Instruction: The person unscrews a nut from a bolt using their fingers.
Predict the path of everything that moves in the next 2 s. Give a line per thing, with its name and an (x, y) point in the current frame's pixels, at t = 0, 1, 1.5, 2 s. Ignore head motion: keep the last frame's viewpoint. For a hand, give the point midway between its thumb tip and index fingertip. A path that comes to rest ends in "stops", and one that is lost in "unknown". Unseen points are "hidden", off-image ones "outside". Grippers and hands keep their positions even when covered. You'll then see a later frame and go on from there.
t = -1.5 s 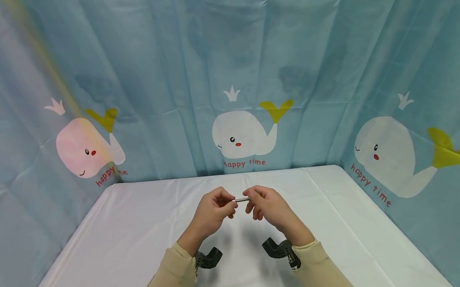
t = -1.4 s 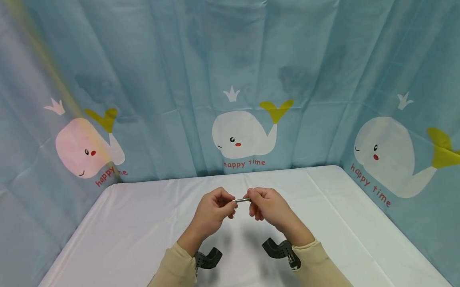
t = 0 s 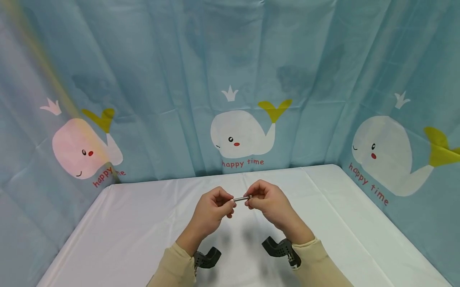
silver metal bolt: (240, 199) (227, 214) (230, 223) (232, 224)
small metal nut: (250, 197) hidden hidden (255, 215)
left hand: (229, 204) (218, 219) (219, 227) (221, 228)
right hand: (245, 199) (257, 201) (249, 216) (249, 219)

